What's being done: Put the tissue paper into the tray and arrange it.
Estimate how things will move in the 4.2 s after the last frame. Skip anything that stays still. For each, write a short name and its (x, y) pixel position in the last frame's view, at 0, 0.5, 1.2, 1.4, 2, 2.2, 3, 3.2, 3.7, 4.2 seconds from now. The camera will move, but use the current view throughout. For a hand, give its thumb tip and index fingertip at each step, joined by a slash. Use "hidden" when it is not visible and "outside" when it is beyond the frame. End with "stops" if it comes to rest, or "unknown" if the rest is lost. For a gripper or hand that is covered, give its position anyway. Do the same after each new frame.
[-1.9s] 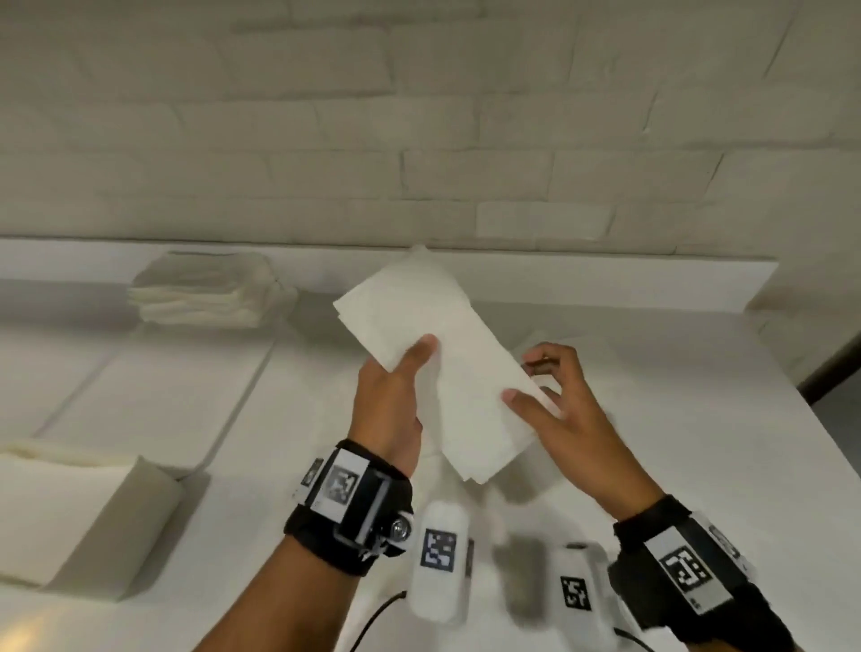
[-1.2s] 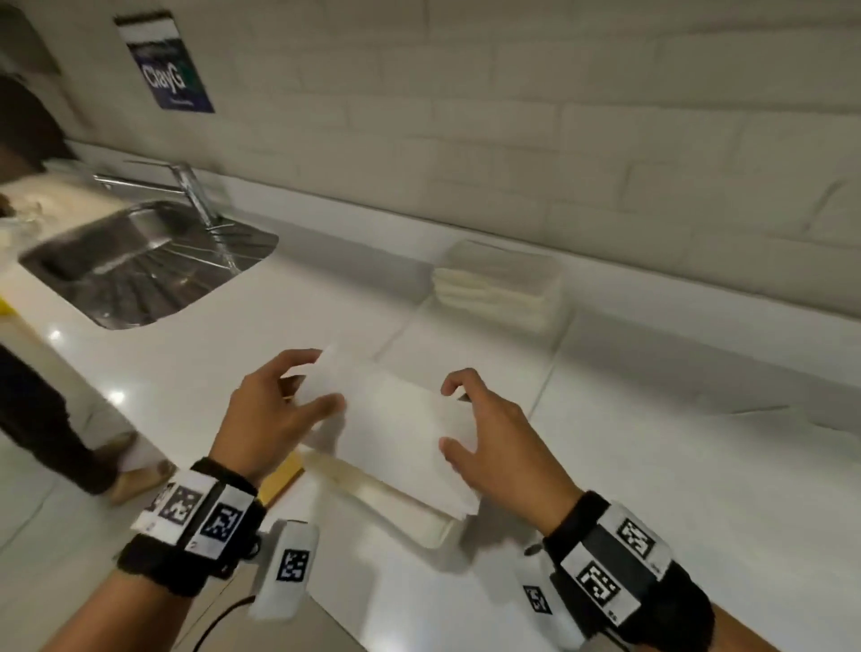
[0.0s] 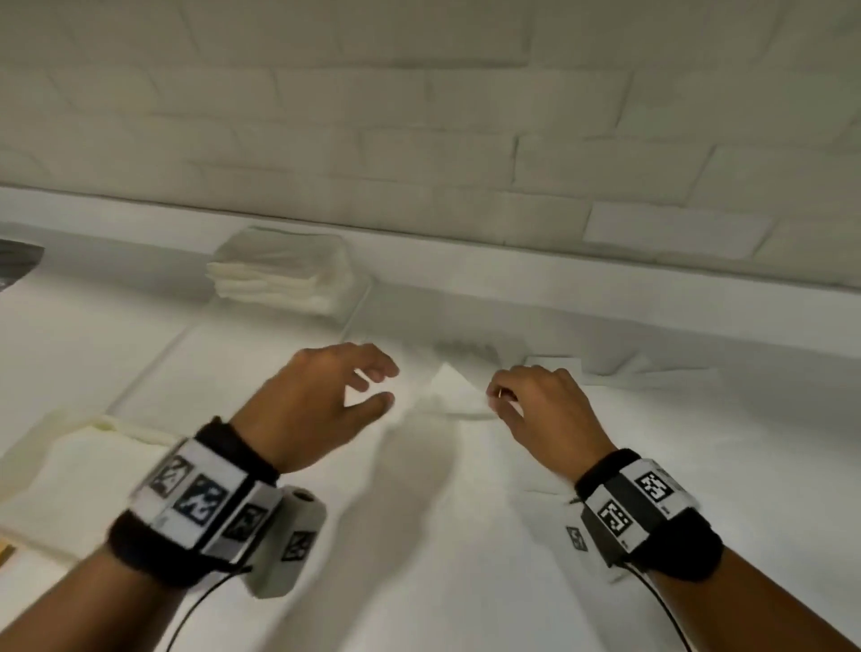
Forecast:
white tissue sheets: (455, 401) (529, 324) (347, 345) (364, 379) (246, 375) (235, 402) (416, 428) (405, 434) (380, 418) (394, 419)
left hand: (394, 401)/(399, 378) (526, 339)/(511, 312) (323, 329)/(325, 296) (339, 364)/(331, 330) (258, 386)/(250, 376) (243, 419)/(242, 408) (409, 408)/(373, 361) (387, 444)/(401, 406) (371, 427)/(368, 395) (382, 416)/(369, 391)
right hand: (493, 396)/(489, 401) (578, 302)/(577, 309) (482, 459)/(471, 439) (492, 409)/(493, 420) (440, 488)/(416, 463) (446, 471)/(432, 474) (429, 430)/(415, 392) (429, 439)/(403, 389) (372, 460)/(382, 399) (409, 408)/(399, 373)

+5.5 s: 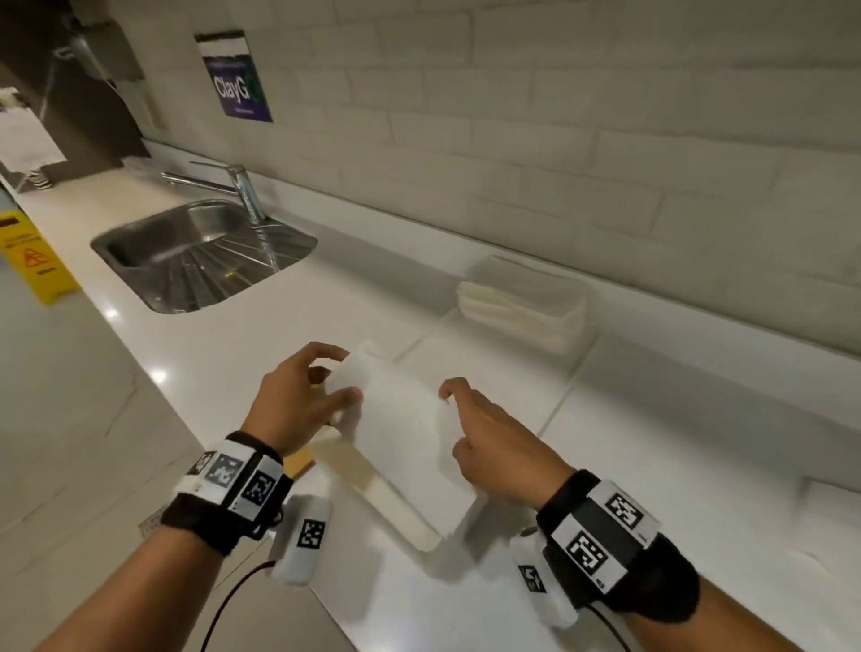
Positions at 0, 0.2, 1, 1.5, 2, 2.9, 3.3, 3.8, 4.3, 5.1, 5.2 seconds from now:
white tissue sheets: (401, 437) (387, 456) (406, 468) (388, 458) stops
white tissue sheets: hidden hidden hidden (715, 496) (794, 471) (669, 474) (822, 480) (795, 420) (819, 512) outside (851, 580)
left hand: (358, 393)/(350, 360) (354, 423)/(363, 380) (371, 451)/(386, 436) (768, 523)/(734, 484) (736, 454)/(754, 431) (637, 466)/(611, 407) (791, 491)/(787, 402) (736, 442)/(779, 323) (806, 518)/(782, 483) (841, 519)/(785, 463) (825, 529)/(795, 503)
right hand: (464, 438)/(436, 392) (450, 457)/(413, 408) (603, 444)/(568, 410) (751, 510)/(729, 492) outside/(841, 473) (860, 471)/(851, 452) (805, 476)/(817, 427) (798, 530)/(822, 493) outside outside outside

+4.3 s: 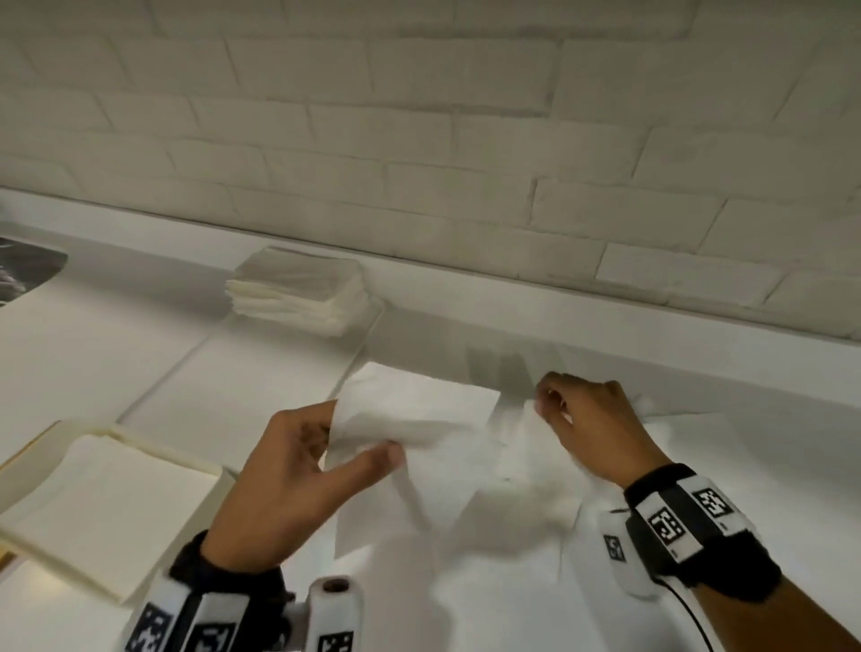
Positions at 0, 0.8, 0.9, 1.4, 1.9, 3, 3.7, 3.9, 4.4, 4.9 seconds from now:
white tissue sheets: (408, 450) (499, 465) (488, 470) (393, 429) (155, 458) hidden hidden (152, 489) stops
white tissue sheets: hidden hidden hidden hidden hidden (531, 462) (552, 442) (598, 432) (542, 417) (484, 384)
left hand: (405, 458)/(405, 429) (490, 438)/(463, 400) (476, 452)/(475, 432) (346, 418)/(351, 389) outside (334, 414)/(337, 404) (545, 389)/(544, 383) (575, 386)/(591, 378) (519, 370)/(522, 353) (493, 366)/(495, 332)
right hand: (544, 400)/(541, 409) (536, 463)/(524, 422) (518, 468)/(507, 422) (366, 452)/(365, 389) (104, 473)/(97, 419) (611, 495)/(609, 452) (720, 403)/(716, 446) (681, 382)/(653, 424) (637, 462)/(624, 396) (644, 556)/(649, 529)

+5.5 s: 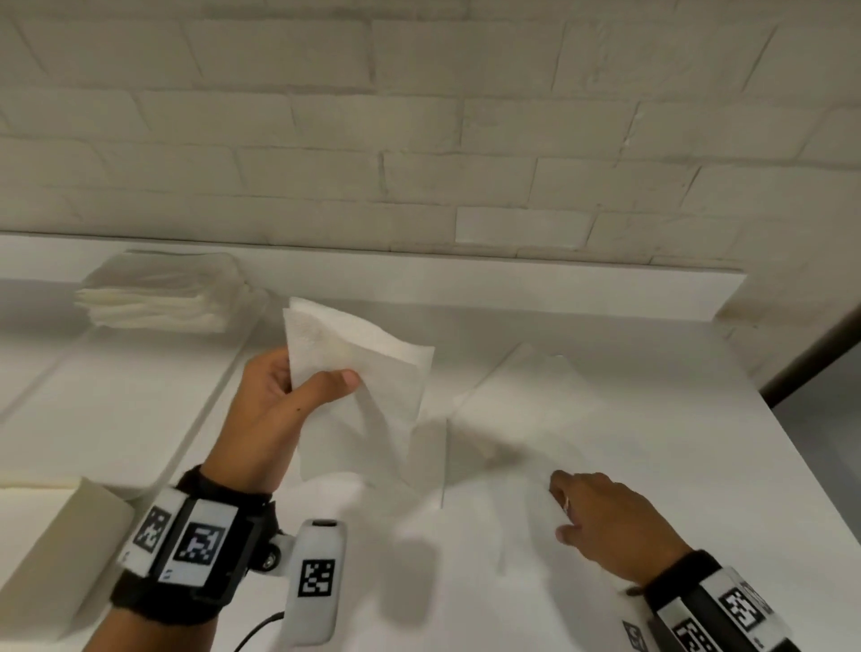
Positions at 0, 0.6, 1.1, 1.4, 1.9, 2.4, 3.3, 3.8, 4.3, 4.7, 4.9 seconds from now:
white tissue sheets: (361, 397) (490, 469) (467, 448) (373, 453) (279, 496) (256, 406) outside outside outside outside outside
left hand: (349, 385)/(360, 355) (470, 463)/(481, 422) (460, 428)/(453, 397) (372, 415)/(313, 342) (296, 451)/(310, 425) (257, 403)/(264, 373) outside outside outside unknown
right hand: (548, 524)/(553, 498) (532, 424)/(560, 419) (516, 368)/(511, 348) (401, 426)/(407, 374) (331, 433)/(329, 426) (305, 399)/(310, 369) (38, 434)/(27, 424) (25, 506)/outside (363, 409)/(340, 377) (449, 431)/(429, 418) (440, 429)/(442, 432)

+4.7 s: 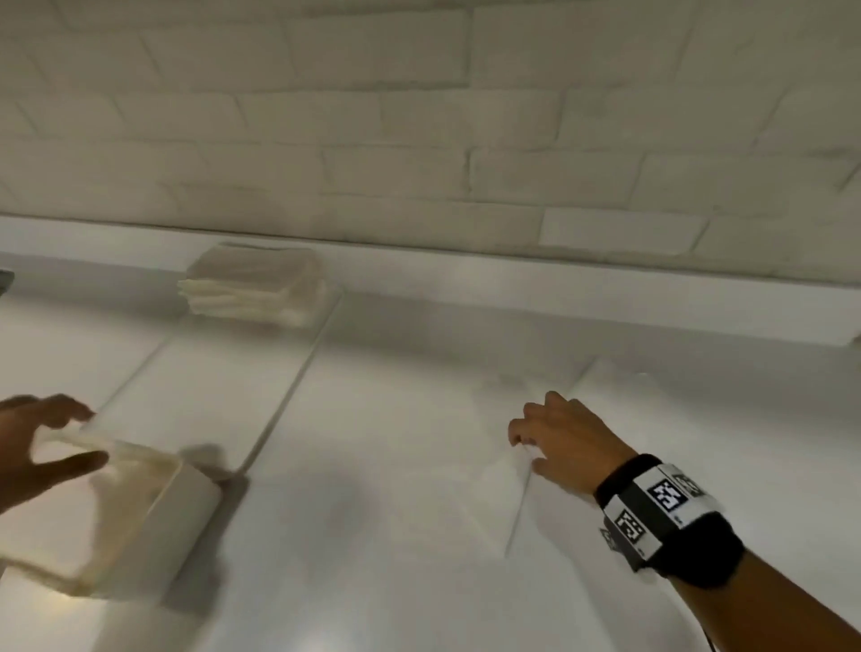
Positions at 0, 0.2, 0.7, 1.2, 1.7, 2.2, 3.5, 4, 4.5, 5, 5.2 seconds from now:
white tissue sheets: (498, 497) (504, 509) (661, 434) (586, 481) (609, 401) (566, 368) (684, 371) (596, 392) (147, 446) (55, 513) (51, 510)
right hand: (527, 449)/(505, 432) (521, 449)/(524, 452) (678, 370)/(700, 384) (656, 427)/(643, 402) (630, 446)/(653, 395) (725, 402)/(711, 368) (702, 407)/(708, 367) (639, 461)/(632, 431) (237, 433)/(218, 409) (148, 530)/(134, 476) (156, 549)/(135, 482)

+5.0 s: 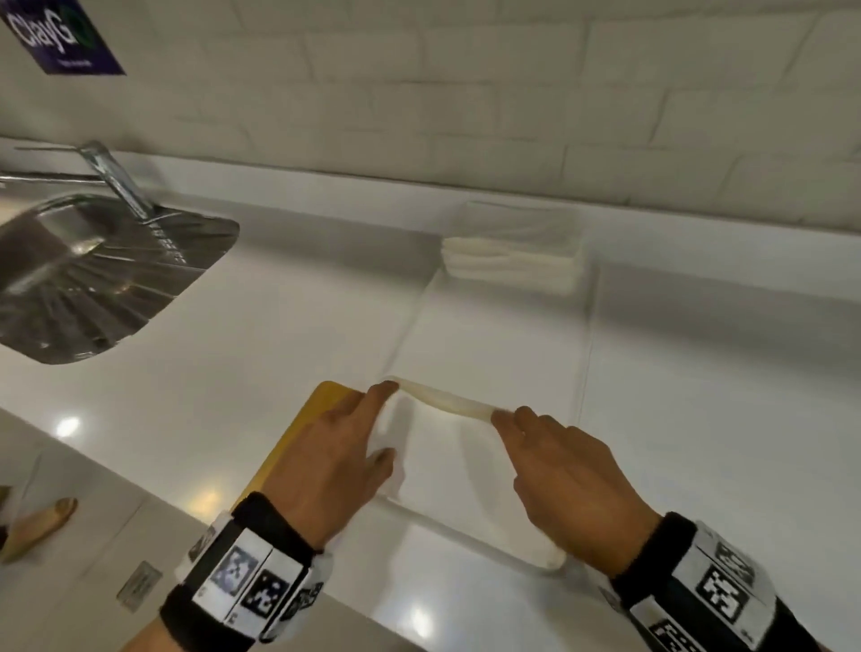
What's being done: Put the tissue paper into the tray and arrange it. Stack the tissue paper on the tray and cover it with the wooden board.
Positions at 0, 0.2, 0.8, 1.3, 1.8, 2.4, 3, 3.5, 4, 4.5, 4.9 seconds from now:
white tissue sheets: (451, 470) (446, 466) (455, 423) (455, 423) (455, 423) (455, 423) hidden hidden hidden hidden hidden
white tissue sheets: hidden hidden (526, 223) (526, 223) (529, 222) (511, 237) (440, 445) (442, 459) (434, 444) (461, 396) (461, 396)
white tissue sheets: hidden hidden hidden hidden hidden hidden (519, 245) (519, 245) (519, 245) (519, 245) (545, 246)
left hand: (393, 454)/(400, 388) (405, 488)/(412, 459) (480, 249)/(484, 209) (505, 259)/(516, 238) (513, 214)/(516, 219) (522, 200)/(491, 216) (443, 426)/(458, 408) (392, 378)/(417, 398) (395, 385)/(420, 394) (513, 270)/(524, 239) (528, 250)/(523, 252)
right hand: (538, 500)/(506, 442) (549, 521)/(509, 448) (493, 509)/(469, 459) (514, 469)/(497, 410) (572, 471)/(551, 412) (604, 336)/(691, 234) (481, 458)/(518, 392) (531, 490)/(524, 431) (461, 480)/(470, 452) (479, 438)/(480, 426) (507, 422)/(493, 415)

